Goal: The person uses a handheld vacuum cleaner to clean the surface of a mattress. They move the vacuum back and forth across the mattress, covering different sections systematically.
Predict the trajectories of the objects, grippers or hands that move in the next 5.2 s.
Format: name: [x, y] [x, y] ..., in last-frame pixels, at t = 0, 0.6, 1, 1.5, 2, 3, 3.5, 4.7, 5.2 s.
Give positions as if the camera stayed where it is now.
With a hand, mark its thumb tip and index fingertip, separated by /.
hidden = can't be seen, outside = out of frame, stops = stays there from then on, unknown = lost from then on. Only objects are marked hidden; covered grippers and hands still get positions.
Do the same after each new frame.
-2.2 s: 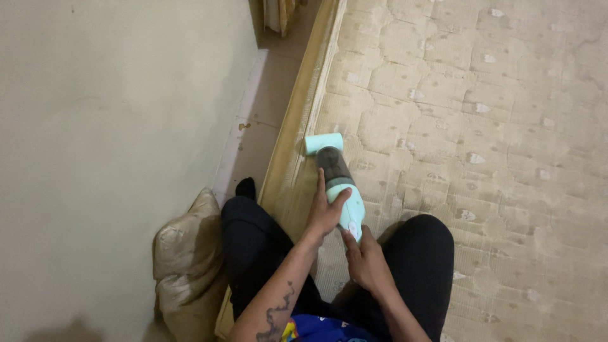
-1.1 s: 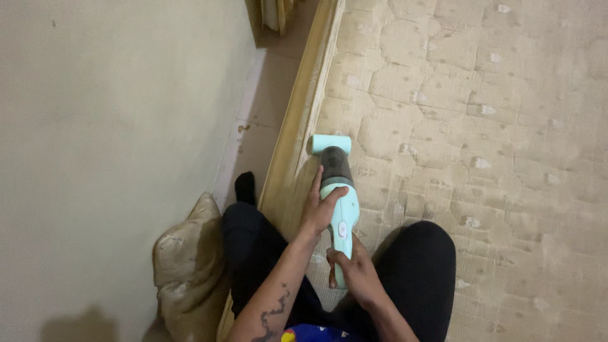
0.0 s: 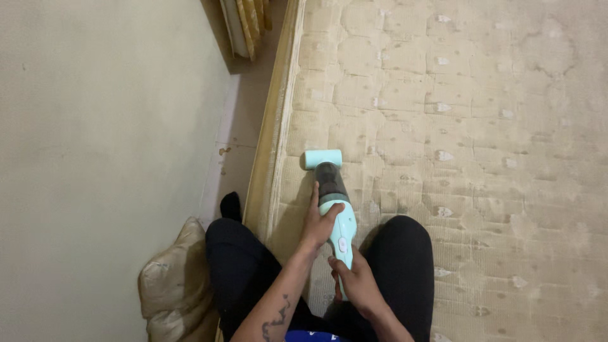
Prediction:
mint green handheld vacuum cleaner: [335, 208] [338, 191] [359, 203] [373, 174] [373, 196] [398, 162] [402, 169] [404, 177] [415, 159]
left hand: [342, 207]/[315, 183] [351, 204]/[316, 183] [373, 217]/[336, 191] [385, 184]/[350, 164] [383, 208]/[350, 183] [404, 165]/[376, 154] [406, 171]/[379, 158] [406, 180]/[385, 162] [421, 159]/[393, 145]
right hand: [332, 259]/[331, 255] [335, 232]/[332, 231] [356, 245]/[352, 244] [368, 209]/[364, 215] [371, 236]/[364, 235] [393, 190]/[386, 195] [395, 197]/[386, 201] [399, 205]/[388, 211] [412, 186]/[401, 191]

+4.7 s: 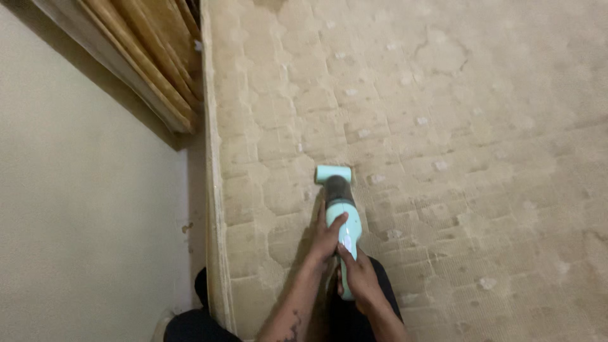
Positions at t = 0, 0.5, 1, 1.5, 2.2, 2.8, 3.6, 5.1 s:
mint green handheld vacuum cleaner: [342, 213] [347, 192] [355, 224] [352, 193] [337, 230] [328, 201] [316, 228] [284, 210]
left hand: [345, 215]/[326, 201] [351, 193]/[327, 183] [359, 228]/[334, 215] [354, 193]/[333, 186] [344, 231]/[314, 213] [334, 197]/[307, 186] [322, 226]/[293, 209] [290, 207]/[265, 195]
right hand: [342, 245]/[336, 252] [349, 221]/[343, 228] [360, 260]/[355, 269] [357, 221]/[351, 232] [346, 264]/[343, 277] [333, 229]/[329, 241] [324, 262]/[324, 277] [289, 239]/[294, 255]

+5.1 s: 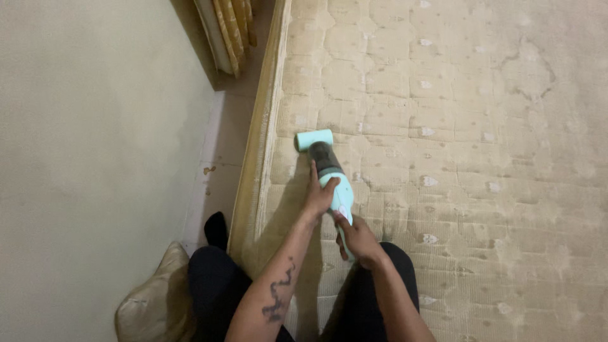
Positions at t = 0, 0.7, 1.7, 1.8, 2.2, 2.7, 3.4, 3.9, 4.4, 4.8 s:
mint green handheld vacuum cleaner: [333, 181] [328, 214] [306, 190] [305, 203] [302, 248] [295, 223] [300, 229] [304, 254] [302, 242] [304, 261]
left hand: [338, 180]/[311, 161] [333, 213]/[304, 191] [311, 186]/[284, 169] [311, 201]/[283, 182] [307, 243]/[278, 223] [300, 216]/[273, 197] [307, 222]/[280, 201] [311, 249]/[283, 225] [309, 235]/[281, 213] [311, 256]/[283, 231]
right hand: [336, 211]/[334, 227] [332, 249]/[331, 264] [311, 221]/[313, 238] [311, 238]/[313, 253] [309, 320]/[334, 274] [296, 278]/[299, 241] [302, 285]/[304, 246] [311, 317]/[312, 274] [307, 303]/[309, 261] [308, 325]/[310, 278]

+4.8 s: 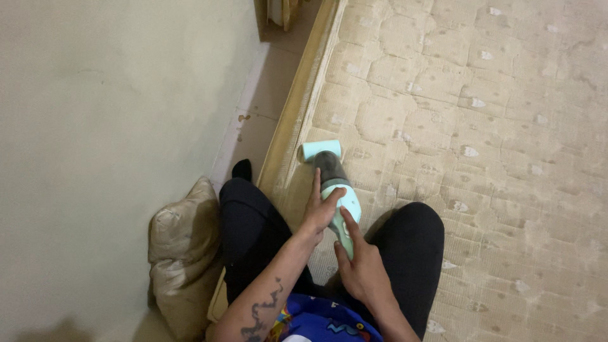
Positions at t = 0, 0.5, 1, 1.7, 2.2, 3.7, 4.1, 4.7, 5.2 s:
mint green handheld vacuum cleaner: [337, 193] [337, 160] [333, 89] [329, 131] [321, 129] [288, 311] [303, 311] [293, 321] [286, 338]
left hand: [345, 191]/[317, 169] [344, 159]/[319, 138] [339, 93]/[317, 85] [329, 147]/[311, 134] [319, 144]/[311, 121] [265, 321]/[295, 290] [280, 325]/[310, 285] [271, 335]/[304, 297] [264, 339]/[297, 302]
right hand: [336, 244]/[343, 205] [333, 206]/[344, 172] [320, 122]/[336, 91] [301, 147]/[331, 127] [284, 131]/[314, 129] [243, 316]/[235, 308] [262, 315]/[251, 303] [254, 328]/[244, 313] outside/[243, 341]

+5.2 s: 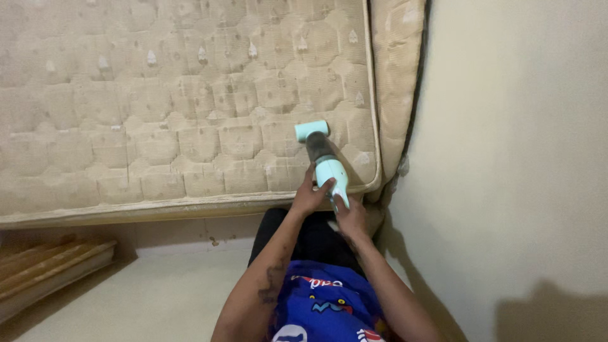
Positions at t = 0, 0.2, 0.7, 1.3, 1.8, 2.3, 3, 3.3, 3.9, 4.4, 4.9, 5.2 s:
mint green handheld vacuum cleaner: [329, 166] [340, 174] [344, 153] [367, 158] [366, 148] [374, 162] [373, 173] [372, 162] [372, 173] [376, 187] [375, 185] [376, 190]
left hand: [333, 182]/[310, 163] [336, 187]/[317, 167] [331, 186]/[317, 164] [340, 189]/[329, 166] [347, 186]/[336, 162] [348, 189]/[338, 166] [346, 193]/[336, 172] [346, 197]/[336, 176] [349, 199]/[340, 179] stops
right hand: [336, 192]/[338, 194] [347, 203]/[346, 217] [349, 179]/[348, 194] [370, 183]/[367, 197] [373, 171]/[369, 187] [379, 189]/[376, 201] [378, 200]/[375, 212] [376, 187]/[372, 201] [376, 199]/[380, 206] [379, 215]/[386, 217] stops

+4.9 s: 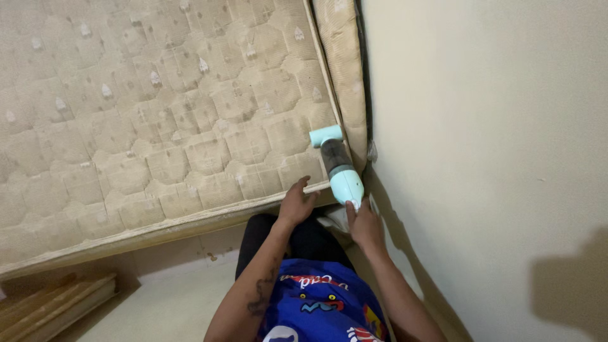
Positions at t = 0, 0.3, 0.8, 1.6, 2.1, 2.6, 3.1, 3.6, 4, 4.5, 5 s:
mint green handheld vacuum cleaner: [343, 177] [344, 182] [346, 184] [348, 187] [342, 178] [343, 185] [309, 165] [289, 180] [275, 168] [269, 178] [266, 171]
left hand: [318, 192]/[308, 176] [318, 193]/[309, 177] [317, 192]/[307, 176] [313, 191]/[302, 174] [313, 192]/[303, 177] [308, 194]/[297, 179] [285, 196]/[274, 181] [256, 200]/[244, 187] [253, 199]/[242, 186] [237, 204]/[226, 190] [240, 204]/[229, 190]
right hand: [349, 202]/[360, 205] [349, 206]/[360, 209] [350, 210]/[360, 211] [353, 213]/[364, 214] [346, 202]/[357, 202] [351, 213]/[362, 213] [317, 188]/[328, 189] [301, 203]/[319, 194] [280, 187]/[300, 180] [280, 219]/[288, 205] [278, 206]/[287, 195]

